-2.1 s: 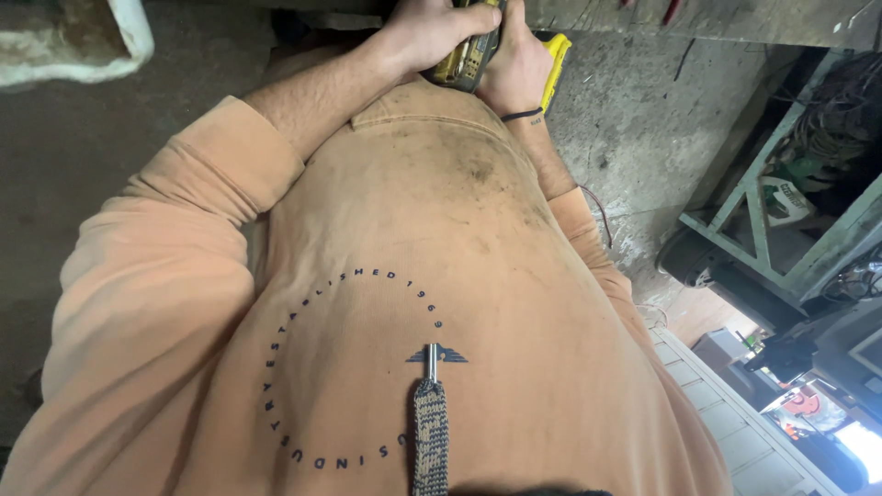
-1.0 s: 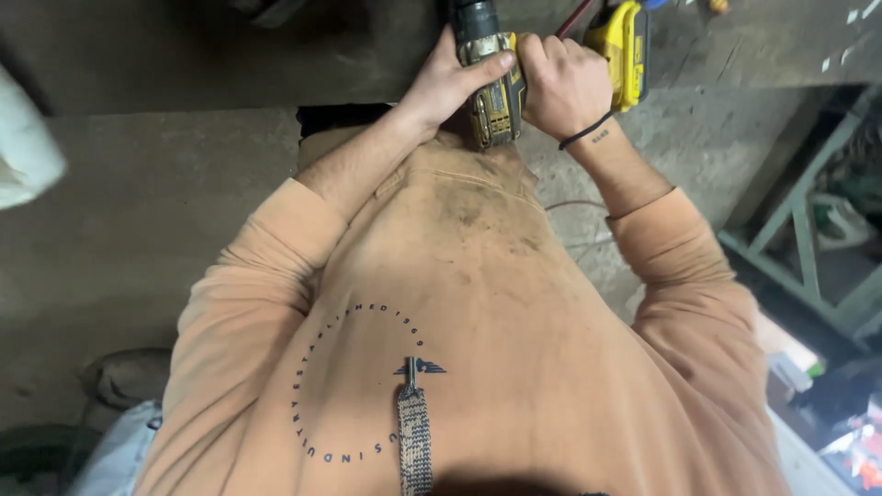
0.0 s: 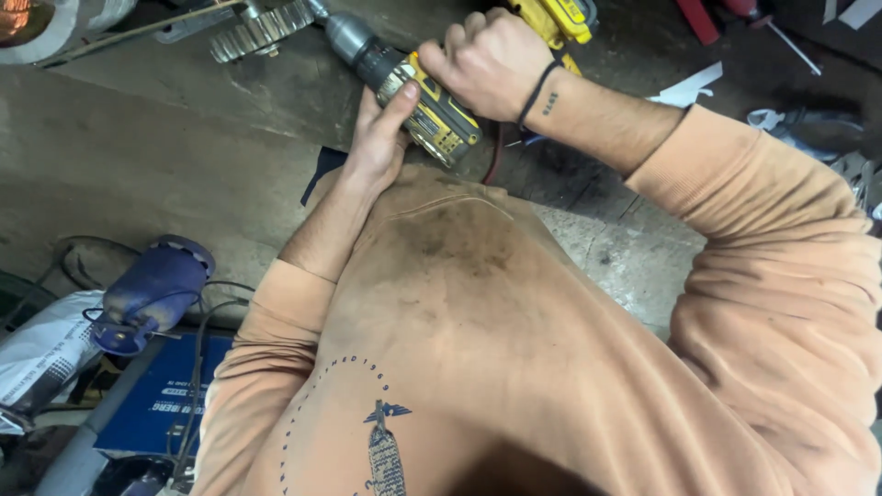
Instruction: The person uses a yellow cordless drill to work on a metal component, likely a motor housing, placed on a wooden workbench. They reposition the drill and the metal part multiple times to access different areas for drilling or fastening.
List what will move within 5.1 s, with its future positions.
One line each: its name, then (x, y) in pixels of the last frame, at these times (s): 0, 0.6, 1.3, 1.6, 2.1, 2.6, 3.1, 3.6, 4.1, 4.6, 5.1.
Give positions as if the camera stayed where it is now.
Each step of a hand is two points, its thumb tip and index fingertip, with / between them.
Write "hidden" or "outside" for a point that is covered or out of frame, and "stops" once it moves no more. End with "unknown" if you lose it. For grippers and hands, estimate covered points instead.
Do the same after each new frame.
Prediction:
yellow and black cordless drill: (429, 99) (438, 93) (443, 128) (428, 182) (296, 248) (165, 145) (143, 128) (122, 130) (120, 118) (130, 114) (123, 118)
left hand: (410, 87)/(406, 58) (421, 81)/(415, 53) (434, 111)/(428, 77) (394, 176)/(419, 131) (248, 243)/(285, 216) (155, 140)/(187, 107) (145, 116)/(175, 96) (124, 117)/(159, 96) (118, 93)/(158, 81) (129, 86)/(163, 83) (131, 85)/(167, 77)
right hand: (451, 72)/(452, 56) (463, 69)/(462, 53) (469, 113)/(464, 91) (431, 196)/(442, 158) (337, 224)/(330, 214) (193, 125)/(207, 110) (165, 126)/(186, 120) (148, 127)/(171, 123) (138, 116)/(166, 114) (142, 119)/(170, 117) (140, 118)/(174, 117)

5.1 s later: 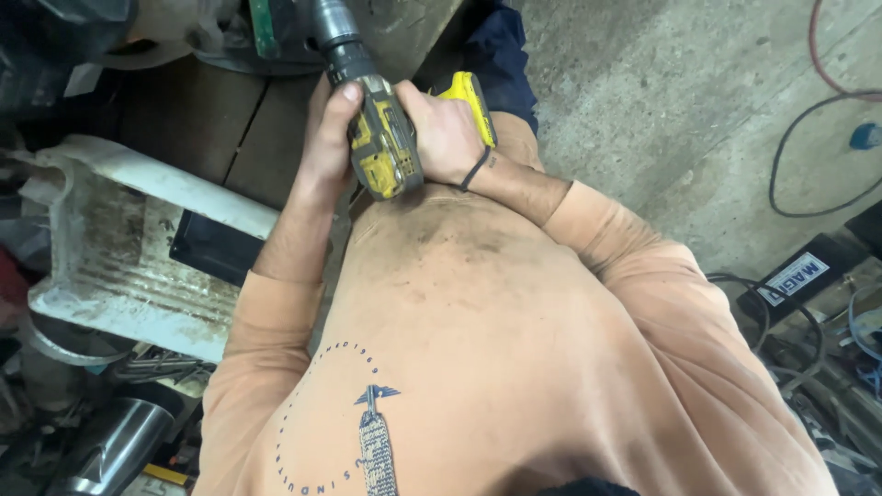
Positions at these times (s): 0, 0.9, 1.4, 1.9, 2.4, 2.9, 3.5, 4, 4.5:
yellow and black cordless drill: (380, 131) (364, 110) (366, 110) (380, 130) (389, 137) (394, 135) (382, 129) (366, 106) (370, 108)
left hand: (350, 79)/(364, 66) (335, 63)/(351, 53) (339, 63)/(355, 53) (348, 70)/(364, 67) (358, 82)/(369, 72) (362, 87)/(372, 76) (351, 77)/(361, 65) (337, 49)/(350, 41) (333, 48)/(361, 59)
right hand: (387, 122)/(397, 92) (376, 114)/(384, 84) (375, 115)/(382, 85) (384, 124)/(391, 89) (393, 130)/(398, 94) (397, 133)/(402, 100) (389, 123)/(393, 84) (375, 114)/(384, 79) (379, 110)/(386, 79)

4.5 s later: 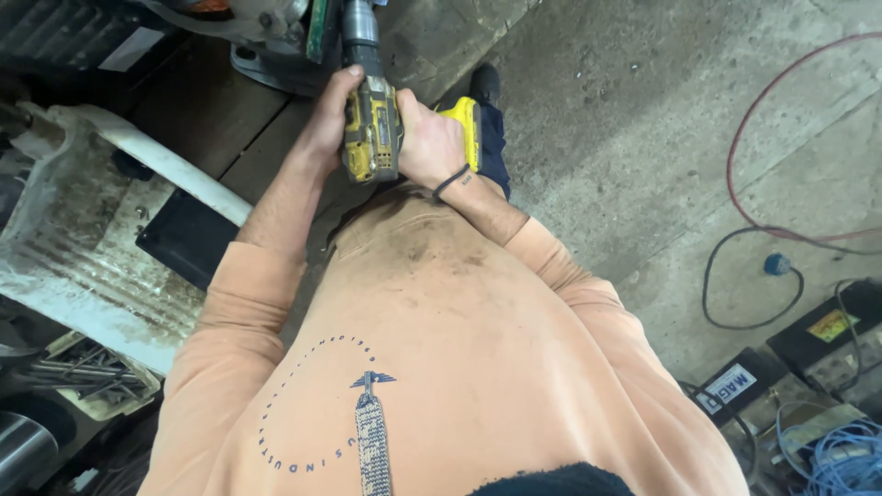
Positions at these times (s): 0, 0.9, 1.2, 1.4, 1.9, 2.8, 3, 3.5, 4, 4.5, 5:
yellow and black cordless drill: (375, 127) (383, 135) (388, 140) (393, 138) (575, 51) outside outside outside outside outside outside
left hand: (355, 71)/(375, 87) (362, 86)/(373, 87) (365, 85)/(376, 87) (372, 82)/(384, 82) (507, 19)/(536, 29) outside outside outside outside outside outside
right hand: (383, 128)/(395, 103) (388, 131)/(397, 110) (391, 130)/(401, 113) (400, 124)/(407, 102) (573, 62)/(554, 45) outside outside outside outside outside outside

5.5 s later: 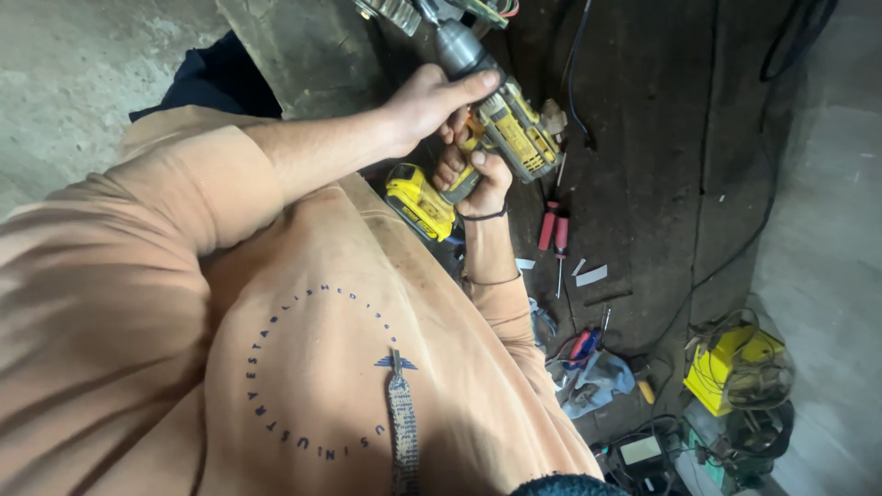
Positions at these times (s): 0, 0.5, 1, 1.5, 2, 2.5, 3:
yellow and black cordless drill: (500, 131) (504, 140) (506, 146) (503, 143) (508, 148) (503, 143) (581, 183)
left hand: (487, 80)/(469, 120) (496, 92)/(470, 134) (495, 90)/(469, 133) (495, 89)/(465, 133) (496, 90)/(475, 132) (491, 87)/(478, 124) (319, 27)/(324, 19)
right hand: (480, 159)/(463, 138) (481, 167)/(464, 147) (484, 171)/(471, 148) (482, 165)/(469, 146) (484, 168)/(470, 145) (481, 163)/(465, 144) (545, 195)/(526, 181)

